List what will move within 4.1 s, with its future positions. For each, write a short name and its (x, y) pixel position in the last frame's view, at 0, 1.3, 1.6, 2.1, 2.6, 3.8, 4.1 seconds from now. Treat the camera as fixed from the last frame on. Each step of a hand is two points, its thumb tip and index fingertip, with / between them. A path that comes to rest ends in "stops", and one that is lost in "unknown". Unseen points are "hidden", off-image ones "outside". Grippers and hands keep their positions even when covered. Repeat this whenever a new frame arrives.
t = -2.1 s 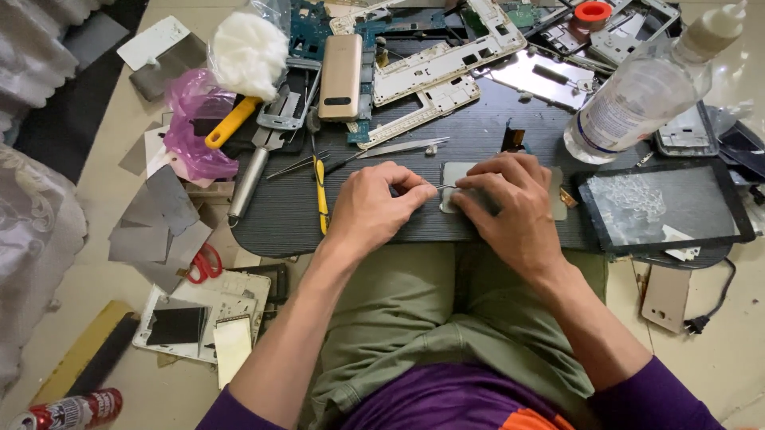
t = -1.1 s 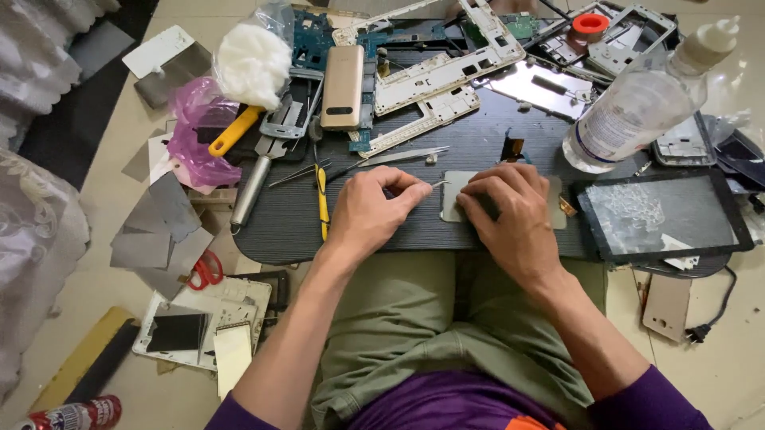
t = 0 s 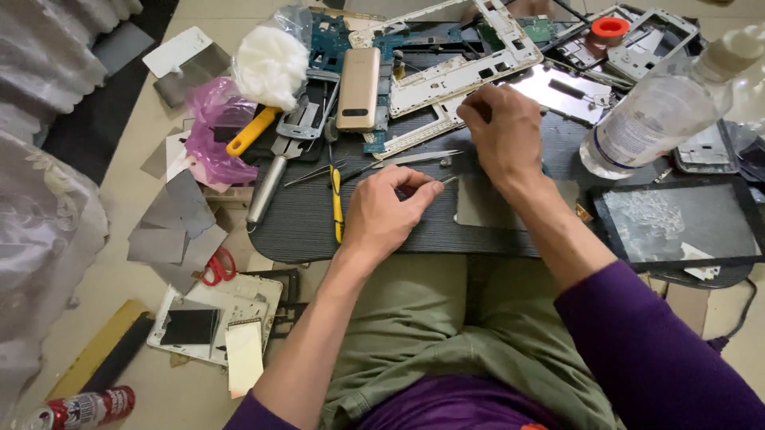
curved-tip metal tweezers: (422, 188) (422, 187) (420, 184) (419, 174) (439, 176) (437, 184) (433, 175)
left hand: (437, 189)/(434, 189) (434, 188)/(433, 187) (435, 187)/(431, 186) (439, 168)/(434, 175) (456, 173)/(443, 175) (456, 183)/(451, 182) (450, 175)/(446, 175)
right hand: (463, 106)/(465, 104) (451, 140)/(451, 135) (451, 139)/(456, 138) (549, 164)/(554, 163) outside (483, 200)/(496, 174) (475, 201)/(492, 169)

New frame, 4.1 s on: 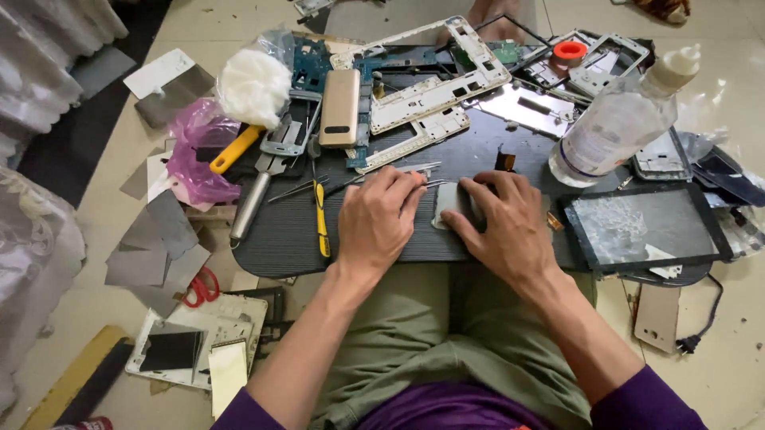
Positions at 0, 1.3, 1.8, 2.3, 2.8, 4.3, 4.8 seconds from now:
left hand: (425, 187)/(422, 187) (417, 188)/(414, 189) (413, 190)/(412, 189) (420, 199)/(417, 197) (414, 195)/(412, 196) (425, 194)/(418, 191) (424, 202)/(419, 199)
right hand: (450, 211)/(465, 182) (435, 220)/(459, 183) (438, 222)/(458, 183) (439, 223)/(458, 182) (439, 222)/(457, 182) (444, 232)/(464, 179) (439, 234)/(464, 181)

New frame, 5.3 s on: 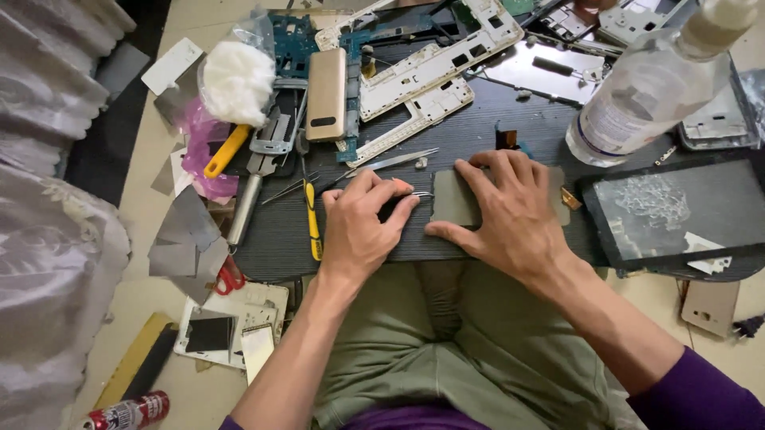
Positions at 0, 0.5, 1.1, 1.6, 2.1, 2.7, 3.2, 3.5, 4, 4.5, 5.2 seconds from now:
curved-tip metal tweezers: (394, 198) (393, 197) (387, 199) (388, 206) stops
left hand: (415, 200)/(411, 194) (414, 196)/(409, 189) (407, 197)/(403, 191) (408, 202)/(402, 201) (410, 214)/(403, 207) (412, 209)/(404, 207) stops
right hand: (430, 223)/(460, 165) (434, 224)/(461, 159) (422, 225)/(451, 168) (427, 231)/(447, 168) (446, 232)/(444, 170) (435, 216)/(447, 166) stops

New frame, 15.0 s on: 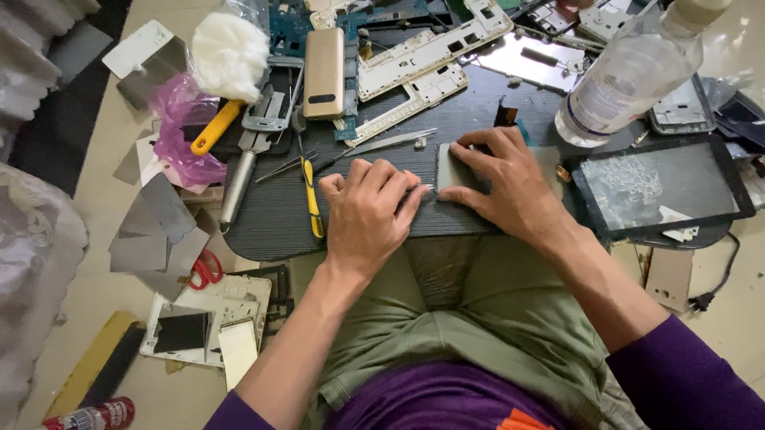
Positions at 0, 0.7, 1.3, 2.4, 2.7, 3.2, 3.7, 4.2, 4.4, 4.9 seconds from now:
grey phone screen panel: (498, 173) (498, 174) (497, 175) (513, 158) (463, 174) (433, 206) (436, 210) (429, 207) (432, 194) (439, 187)
curved-tip metal tweezers: (400, 191) (397, 191) (390, 194) (384, 175) (384, 173) hidden hidden hidden hidden hidden
left hand: (423, 181)/(408, 190) (416, 180)/(406, 190) (411, 184)/(400, 187) (397, 170)/(389, 165) (394, 149)/(390, 145) (427, 167)/(428, 166) (430, 168)/(434, 168) (421, 166)/(421, 165) (423, 160)/(418, 156) (433, 165)/(422, 139)
right hand: (440, 194)/(453, 146) (439, 197)/(453, 147) (439, 196)/(453, 147) (502, 94)/(507, 98) (506, 116)/(500, 111) (481, 137)/(467, 154) (487, 148)/(464, 164) (484, 160)/(479, 159) (519, 183)/(536, 156) (629, 187)/(629, 190)

